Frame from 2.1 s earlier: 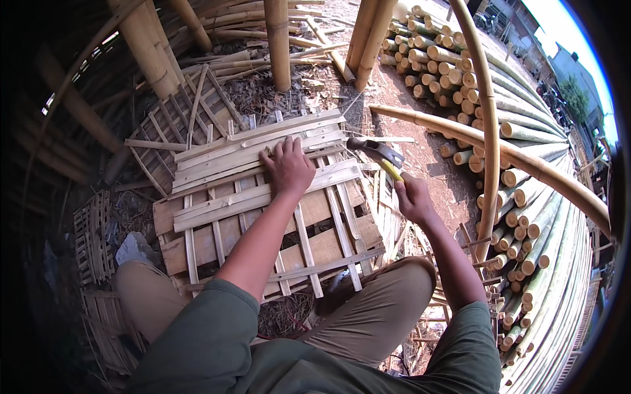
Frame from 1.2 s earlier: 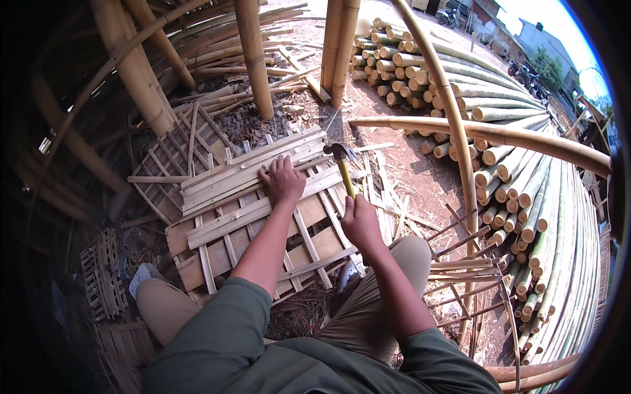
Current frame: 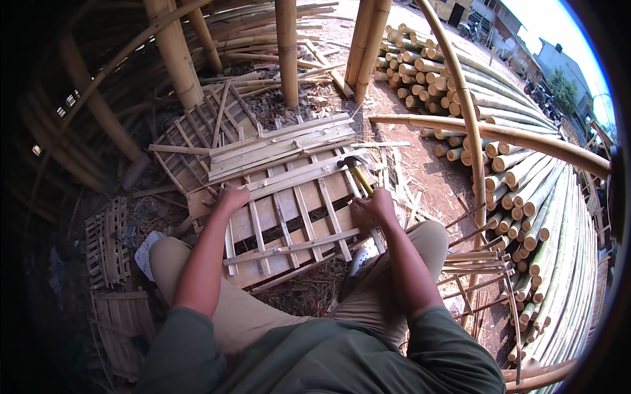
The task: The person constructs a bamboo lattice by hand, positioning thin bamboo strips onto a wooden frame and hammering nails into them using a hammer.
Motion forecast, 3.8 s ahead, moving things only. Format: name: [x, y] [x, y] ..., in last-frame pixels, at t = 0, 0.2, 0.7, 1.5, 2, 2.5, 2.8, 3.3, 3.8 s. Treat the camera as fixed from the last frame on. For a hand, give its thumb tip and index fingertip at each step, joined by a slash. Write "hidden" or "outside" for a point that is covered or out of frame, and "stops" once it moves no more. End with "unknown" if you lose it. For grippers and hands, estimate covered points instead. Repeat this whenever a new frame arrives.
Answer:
claw hammer with yellow and black handle: [365, 184] [368, 182] [372, 176] [351, 184] [353, 192] stops
small clear plastic bag of nails: hidden hidden hidden hidden hidden hidden [420, 287] [402, 150] [292, 192]
left hand: [248, 191]/[227, 183] [250, 190]/[228, 182] [248, 187]/[227, 181] [260, 195]/[235, 175] [296, 217]/[288, 192] [287, 214]/[282, 189] [290, 221]/[283, 190] [306, 217]/[293, 182] [284, 198]/[278, 199]
right hand: [354, 201]/[372, 206] [359, 200]/[374, 201] [363, 197]/[377, 198] [350, 193]/[361, 186] [405, 177]/[409, 181] [393, 294]/[400, 296] [425, 273]/[428, 278] [411, 156]/[415, 132] [299, 196]/[303, 193]

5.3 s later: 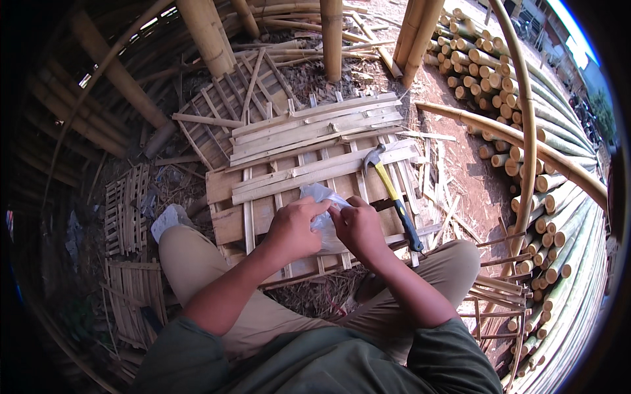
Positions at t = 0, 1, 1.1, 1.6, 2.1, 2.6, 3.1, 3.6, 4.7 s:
claw hammer with yellow and black handle: [393, 195] [393, 195] [393, 195] [393, 195] [393, 195] [393, 195] [393, 195] [393, 195] [408, 177]
small clear plastic bag of nails: [323, 212] [323, 208] [323, 206] [328, 214] [328, 205] [328, 207] [447, 132] [428, 182] hidden
left hand: [314, 227]/[327, 204] [319, 237]/[332, 213] [319, 236]/[332, 213] [317, 227]/[328, 204] [307, 213]/[321, 196] [329, 205]/[327, 195] [296, 181]/[296, 187] [300, 187]/[298, 191] [240, 174]/[234, 177]
right hand: [340, 213]/[340, 218] [333, 216]/[336, 221] [336, 214]/[339, 218] [334, 215]/[337, 213] [333, 202]/[334, 207] [335, 201]/[332, 201] [477, 137]/[479, 126] [438, 176]/[435, 178] [401, 185]/[410, 186]

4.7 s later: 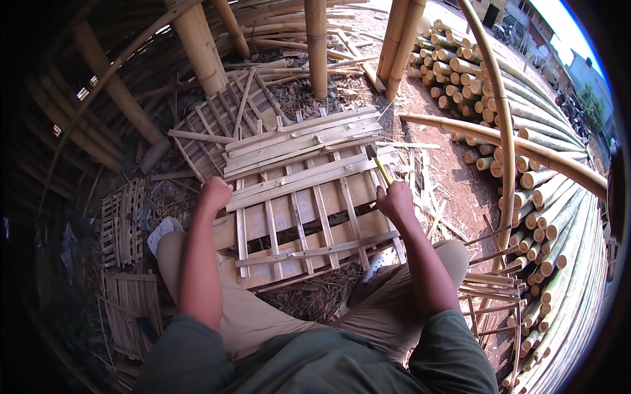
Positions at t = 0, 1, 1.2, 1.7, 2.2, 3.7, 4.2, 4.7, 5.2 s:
claw hammer with yellow and black handle: [386, 180] [387, 163] [385, 146] [367, 134] [372, 139] [370, 169] stops
bamboo lattice panel: [308, 187] [304, 176] [299, 169] [297, 172] [290, 168] [301, 167] [296, 169] stops
thin flat bamboo strip: [306, 174] [302, 163] [299, 156] [292, 166] [287, 158] [297, 147] [291, 146] [287, 140] [302, 151]
left hand: [231, 185]/[226, 189] [244, 172]/[243, 174] [243, 169]/[242, 170] [256, 192]/[260, 196] [270, 195]/[270, 202] [281, 201]/[276, 196] [261, 184]/[259, 181] [248, 171]/[247, 167] [291, 201]/[287, 200]
right hand: [382, 189]/[391, 191] [387, 176]/[393, 174] [382, 158]/[391, 154] [363, 141]/[373, 137] [363, 148]/[383, 145] [371, 176]/[379, 174] [366, 177]/[371, 175] stops

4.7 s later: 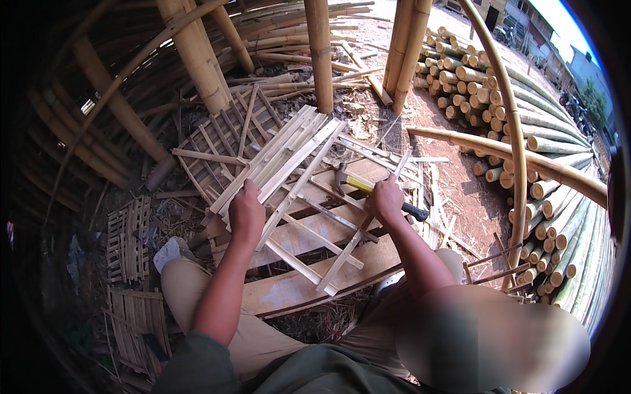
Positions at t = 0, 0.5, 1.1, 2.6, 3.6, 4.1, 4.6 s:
claw hammer with yellow and black handle: [377, 193] [377, 193] [378, 194] [376, 193] [378, 196] [359, 237] [396, 197]
bamboo lattice panel: [304, 190] [302, 190] [301, 190] [303, 191] [303, 196] [296, 208] [293, 214]
thin flat bamboo strip: [294, 164] [310, 175] [352, 156] [299, 180] [308, 183] [302, 202] [292, 207]
left hand: [254, 196]/[254, 193] [299, 228]/[295, 226] [305, 231]/[307, 229] [271, 209]/[270, 216] [280, 231]/[274, 231] [269, 231]/[263, 230] [221, 235]/[215, 238]
right hand: [377, 198]/[381, 195] [377, 199]/[380, 196] [377, 199]/[380, 196] [375, 201]/[378, 194] [378, 198]/[380, 196] [353, 244]/[362, 242] [392, 202]/[402, 199]

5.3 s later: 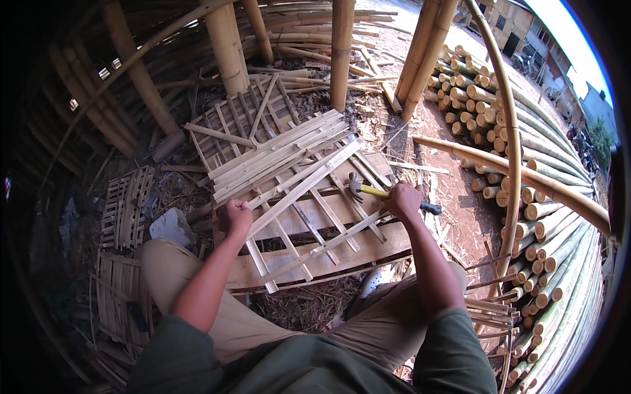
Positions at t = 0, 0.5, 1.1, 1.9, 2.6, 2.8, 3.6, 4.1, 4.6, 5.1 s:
claw hammer with yellow and black handle: [389, 196] [385, 205] [385, 207] [381, 215] [377, 200] [377, 194] [378, 186] [344, 199] [340, 203] [355, 190]
left hand: [246, 202]/[242, 206] [235, 194]/[231, 195] [230, 181]/[225, 184] [234, 201]/[230, 201] [305, 219]/[304, 216] [305, 220]/[306, 219] [302, 222]/[302, 221] [324, 212]/[315, 195] [325, 214]/[315, 199] [298, 198]/[298, 196]
right hand: [380, 202]/[393, 200] [377, 212]/[386, 208] [379, 211]/[384, 206] [373, 218]/[385, 216] [374, 202]/[382, 201] [370, 196]/[381, 196] [374, 189]/[383, 187] [332, 199]/[338, 206] [328, 210]/[336, 214] [342, 189]/[348, 198]

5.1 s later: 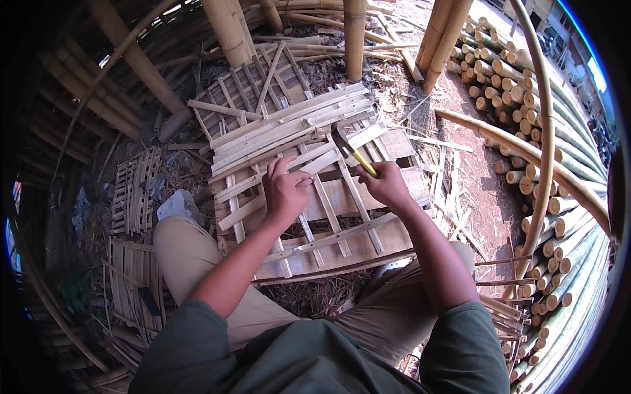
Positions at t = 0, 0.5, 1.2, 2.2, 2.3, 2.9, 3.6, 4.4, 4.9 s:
claw hammer with yellow and black handle: [371, 170] [402, 150] [403, 150] [398, 149] [397, 149] [396, 151] [397, 148] [388, 143] [368, 143]
thin flat bamboo strip: [303, 173] [304, 173] [299, 161] [301, 166] [301, 166] [301, 166] [305, 166] stops
left hand: [306, 180]/[307, 177] [303, 184]/[307, 183] [297, 171]/[298, 170] [301, 175]/[305, 174] [301, 175]/[305, 174] [301, 174]/[305, 172] [302, 175]/[303, 173] [296, 171]/[298, 166] [294, 167]/[297, 164]
right hand: [356, 170]/[363, 179] [392, 146]/[395, 165] [393, 145]/[396, 163] [389, 148]/[392, 161] [389, 148]/[392, 161] [387, 150]/[392, 162] [388, 147]/[394, 162] [379, 144]/[384, 150] [362, 147]/[365, 140]

